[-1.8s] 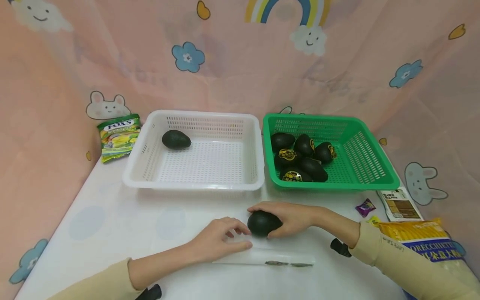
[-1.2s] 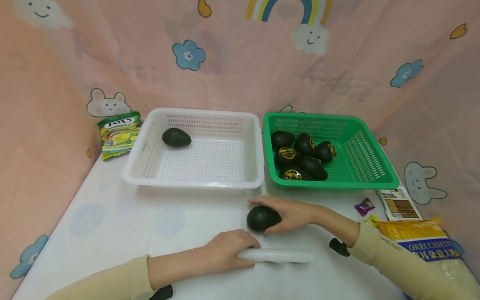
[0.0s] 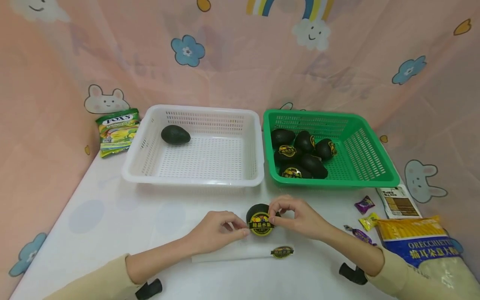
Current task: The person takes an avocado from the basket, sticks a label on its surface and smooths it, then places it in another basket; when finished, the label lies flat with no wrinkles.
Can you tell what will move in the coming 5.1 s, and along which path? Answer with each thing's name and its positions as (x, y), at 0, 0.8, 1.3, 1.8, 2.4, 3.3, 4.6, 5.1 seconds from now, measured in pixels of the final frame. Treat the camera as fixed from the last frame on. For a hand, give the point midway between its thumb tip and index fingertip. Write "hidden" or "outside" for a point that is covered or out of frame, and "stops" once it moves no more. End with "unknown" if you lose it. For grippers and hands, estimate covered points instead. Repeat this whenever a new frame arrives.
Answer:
dark green avocado: (261, 217) (261, 217) (263, 215) (263, 215) (263, 214) (279, 215) (292, 155) (292, 155)
black and gold label: (260, 224) (261, 218) (262, 219) (260, 217) (260, 215) (274, 212) (297, 152) (297, 152)
left hand: (249, 234) (253, 219) (253, 218) (256, 215) (260, 218) (283, 214) (277, 200) (216, 186)
right hand: (272, 221) (275, 217) (270, 210) (268, 216) (267, 217) (311, 185) (310, 188) (291, 194)

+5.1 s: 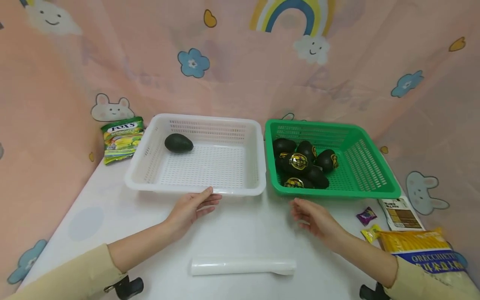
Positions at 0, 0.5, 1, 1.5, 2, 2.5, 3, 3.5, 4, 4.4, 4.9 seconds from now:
dark green avocado: (179, 143) (179, 143) (180, 145) (180, 168) (191, 162) (257, 223) (265, 233) (265, 228) stops
rolled white label backing sheet: (243, 267) (243, 267) (243, 267) (243, 267) (243, 267) (243, 267) (243, 267) (245, 263) (241, 261) (227, 252) (227, 262)
black and gold label: hidden hidden hidden hidden hidden hidden hidden hidden (280, 265) (264, 247) (265, 233)
left hand: (218, 193) (221, 195) (221, 198) (220, 197) (220, 196) (220, 197) (222, 199) (260, 263) (257, 265) (242, 256) (251, 250)
right hand: (293, 203) (211, 156) (183, 142) (176, 169) (188, 164) (254, 220) (260, 234) (260, 230) (264, 221) (272, 241) (275, 231)

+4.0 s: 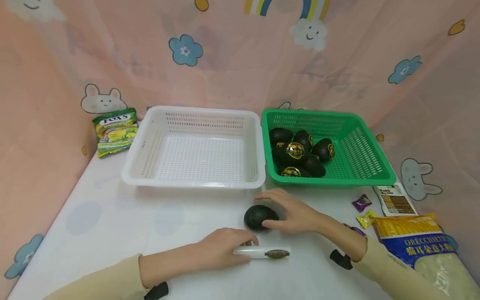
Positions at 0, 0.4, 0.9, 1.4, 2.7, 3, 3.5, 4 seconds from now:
dark green avocado: (261, 217) (260, 217) (260, 217) (260, 217) (261, 216) (260, 216) (261, 218) (271, 218)
rolled white label backing sheet: (239, 252) (224, 243) (224, 253) (228, 257) stops
black and gold label: (277, 254) (260, 238) (262, 224) (262, 223) (260, 219) (260, 218) (260, 220) (267, 216)
left hand: (254, 255) (239, 246) (248, 241) (256, 226) (260, 218) (262, 220) (263, 222) (272, 219)
right hand: (261, 212) (269, 231) (272, 221) (272, 223) (270, 214) (270, 216) (307, 186) (311, 185)

